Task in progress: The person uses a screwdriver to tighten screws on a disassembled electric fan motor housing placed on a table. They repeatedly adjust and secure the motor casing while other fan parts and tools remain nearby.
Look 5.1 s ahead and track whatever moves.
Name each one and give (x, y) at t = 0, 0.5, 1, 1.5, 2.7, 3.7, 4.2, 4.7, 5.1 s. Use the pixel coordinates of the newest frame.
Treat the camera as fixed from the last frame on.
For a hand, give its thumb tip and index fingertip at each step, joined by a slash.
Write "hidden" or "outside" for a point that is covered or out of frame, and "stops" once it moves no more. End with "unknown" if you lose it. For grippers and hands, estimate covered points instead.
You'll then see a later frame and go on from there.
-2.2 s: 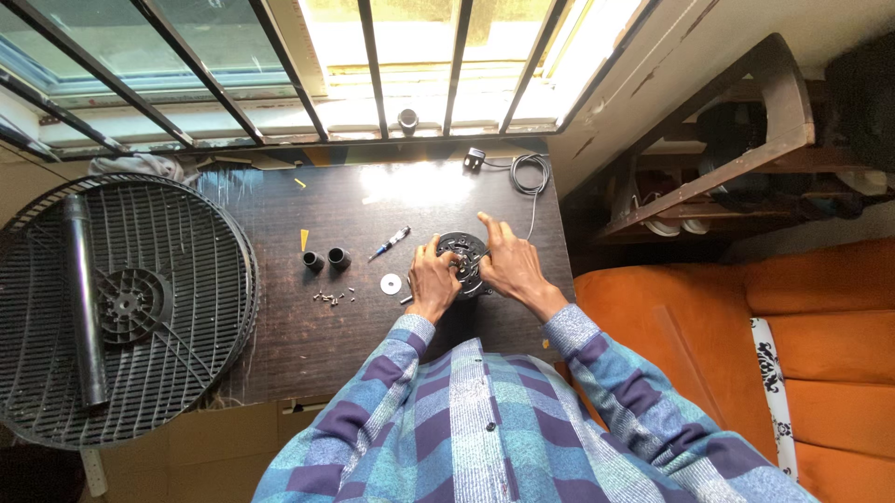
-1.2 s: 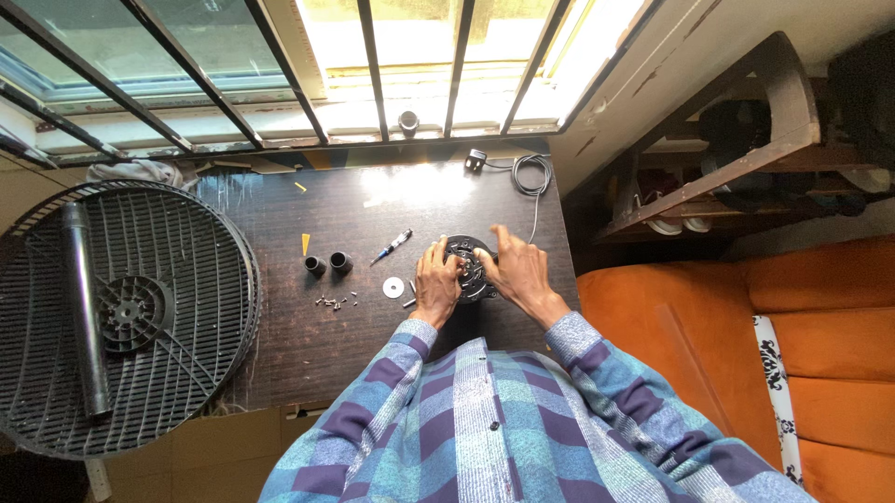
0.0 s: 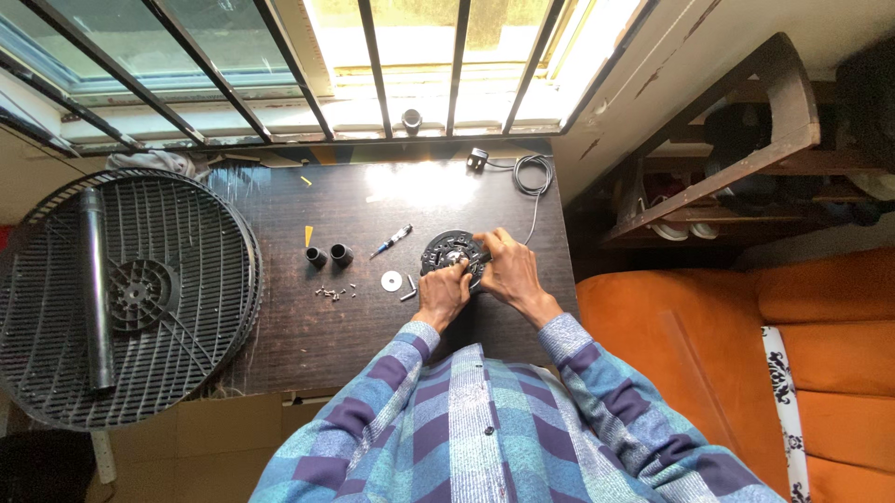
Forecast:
left hand: (469, 274)/(466, 263) (468, 277)/(464, 264) (467, 277)/(463, 265) (467, 278)/(464, 265) (451, 267)/(452, 260) stops
right hand: (491, 261)/(478, 237) (491, 260)/(473, 220) (480, 250)/(486, 232) (492, 263)/(475, 230) (478, 254)/(489, 238) (484, 267)/(473, 239) (477, 263)/(483, 239) (492, 267)/(479, 264) (483, 256)/(490, 240)

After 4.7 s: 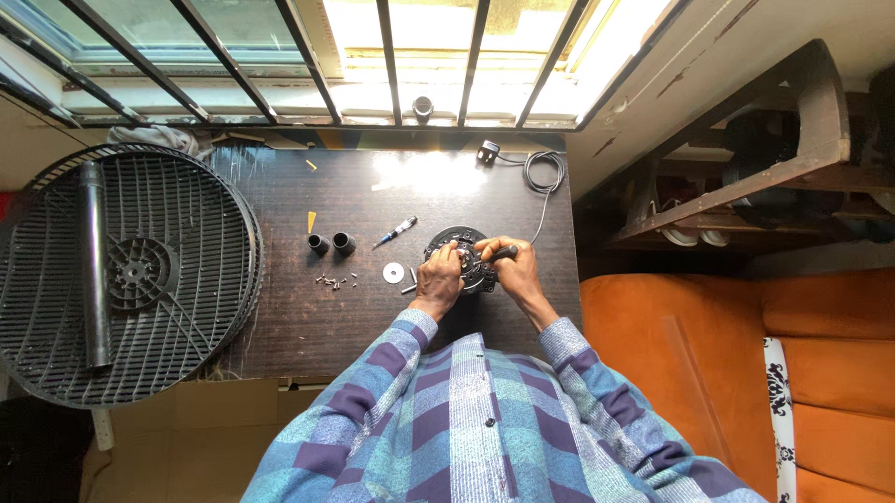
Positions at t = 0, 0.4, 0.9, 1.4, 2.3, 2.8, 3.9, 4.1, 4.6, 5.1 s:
black-handled screwdriver: (496, 254) (499, 254) (500, 246) (513, 247) (503, 233) (501, 234) (483, 233) (483, 234) (478, 234) (480, 241)
right hand: (497, 263)/(484, 259) (488, 252)/(496, 235) (496, 252)/(492, 242) (509, 243)/(507, 242) (495, 233)/(498, 228) (492, 233)/(496, 229) (484, 241)/(474, 234) (478, 237)/(473, 231) (468, 226)/(484, 224) (475, 229)/(482, 217)

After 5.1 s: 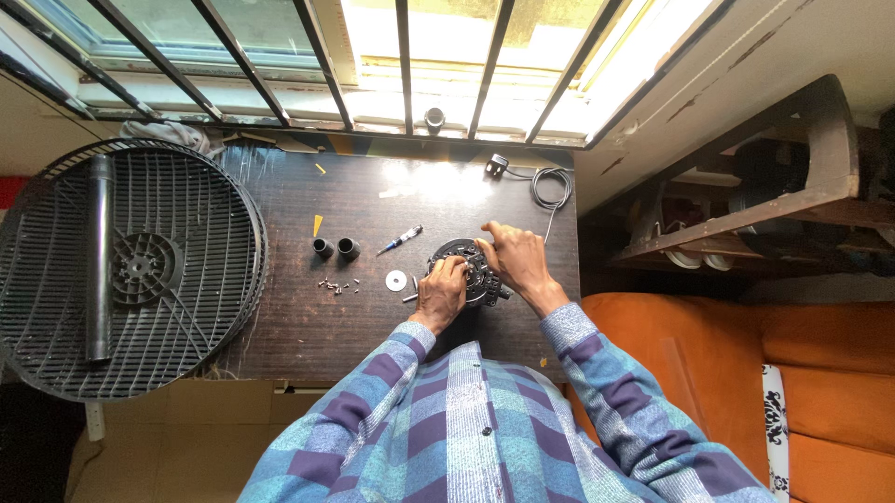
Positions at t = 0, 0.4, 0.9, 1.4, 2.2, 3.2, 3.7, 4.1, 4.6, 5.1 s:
left hand: (463, 274)/(464, 267) (463, 273)/(464, 268) (462, 272)/(464, 266) (465, 273)/(465, 266) (471, 285)/(466, 264) (470, 297)/(461, 272) (471, 296)/(462, 273) (471, 295)/(461, 273) (463, 292)/(441, 246) (465, 292)/(441, 247)
right hand: (478, 241)/(486, 229) (481, 252)/(483, 224) (485, 249)/(474, 213) (487, 245)/(480, 213) (478, 241)/(483, 222) (483, 243)/(485, 215) (490, 245)/(487, 206) (476, 237)/(485, 219) (474, 235)/(479, 219) (479, 237)/(483, 207)

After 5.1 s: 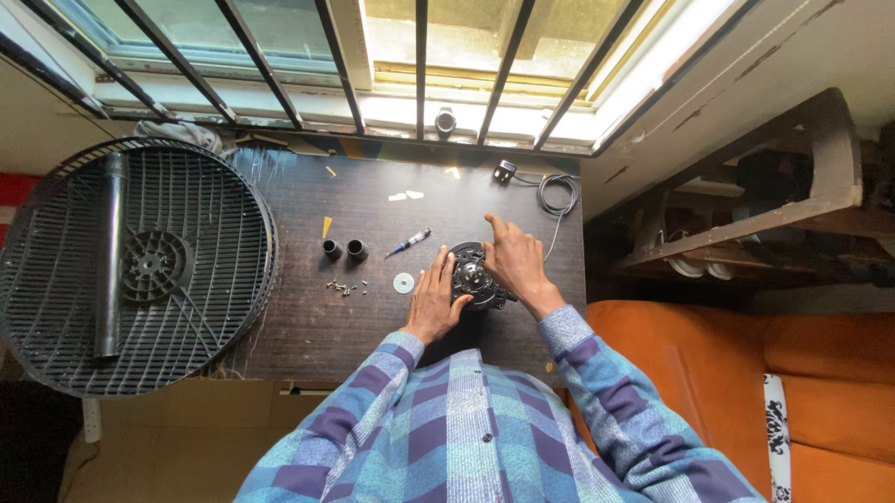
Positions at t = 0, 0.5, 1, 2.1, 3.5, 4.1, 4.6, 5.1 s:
round black fan motor housing: (473, 274) (471, 274) (472, 274) (471, 274) (457, 276) (448, 275) (459, 270) (459, 270)
left hand: (470, 298)/(448, 253) (469, 299)/(447, 254) (470, 299)/(448, 254) (469, 300)/(448, 255) (458, 299)/(434, 263) (434, 303)/(402, 268) (337, 352)/(318, 325) (323, 356)/(314, 336)
right hand: (486, 243)/(490, 214) (489, 244)/(493, 217) (489, 247)/(495, 219) (483, 248)/(492, 233) (515, 305)/(531, 303) (438, 290)/(442, 288) (353, 302)/(356, 302) (333, 294)/(334, 285)

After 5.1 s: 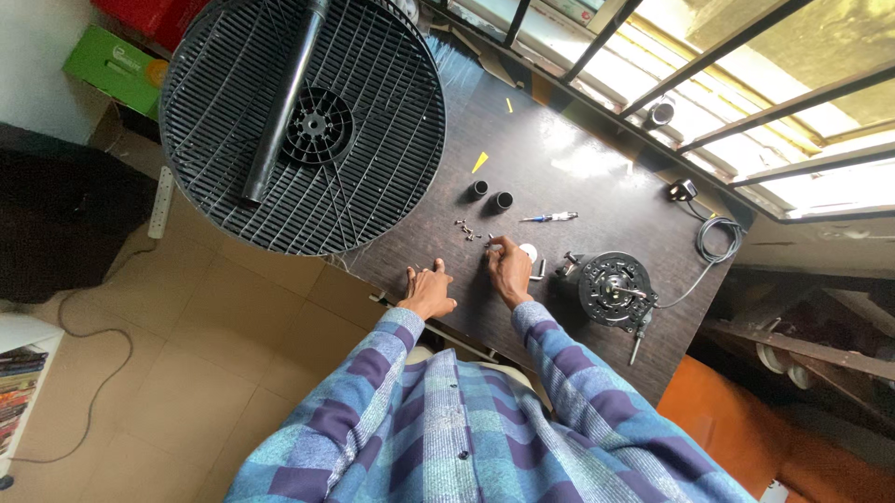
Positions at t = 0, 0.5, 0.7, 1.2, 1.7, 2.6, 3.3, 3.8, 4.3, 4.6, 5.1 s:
black-handled screwdriver: (638, 340) (638, 340) (638, 340) (638, 340) (638, 340) hidden hidden hidden hidden hidden (656, 330)
small metal screw: (488, 242) (503, 241) (542, 262) (625, 315) (652, 338) (635, 311) hidden hidden hidden hidden hidden
left hand: (454, 305)/(449, 280) (452, 301)/(446, 280) (479, 295)/(469, 277) (626, 319)/(628, 315) (647, 336)/(646, 340) (631, 324)/(627, 312) (624, 322)/(625, 312) stops
right hand: (490, 252)/(493, 244) (509, 243)/(504, 245) (552, 267)/(540, 270) (633, 316)/(619, 322) (663, 346)/(656, 340) (668, 330)/(666, 327) (666, 323)/(667, 321) (662, 321)/(662, 318) (659, 316)/(664, 325) (689, 324)/(686, 330) (654, 342)/(663, 344)

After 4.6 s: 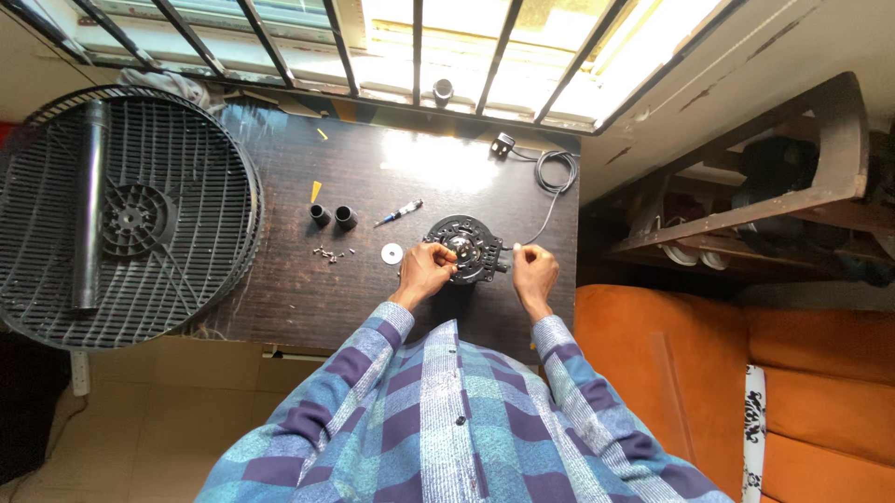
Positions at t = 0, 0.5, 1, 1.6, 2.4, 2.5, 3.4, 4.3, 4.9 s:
black-handled screwdriver: hidden (520, 265) (512, 264) (503, 245) (496, 245) (495, 247) (483, 246) stops
left hand: (454, 268)/(452, 260) (450, 267)/(448, 259) (483, 277)/(476, 274) (465, 272)/(461, 252) (463, 275)/(466, 251) (462, 276)/(465, 252) (463, 276)/(467, 252) (462, 277)/(468, 252) (463, 276)/(457, 263)
right hand: (517, 245)/(520, 251) (517, 275)/(527, 274) (516, 265)/(509, 269) (496, 249)/(497, 245) (492, 248)/(492, 238) (491, 248)/(493, 239) (467, 241)/(499, 204) (479, 236)/(492, 221) (479, 238)/(489, 216)

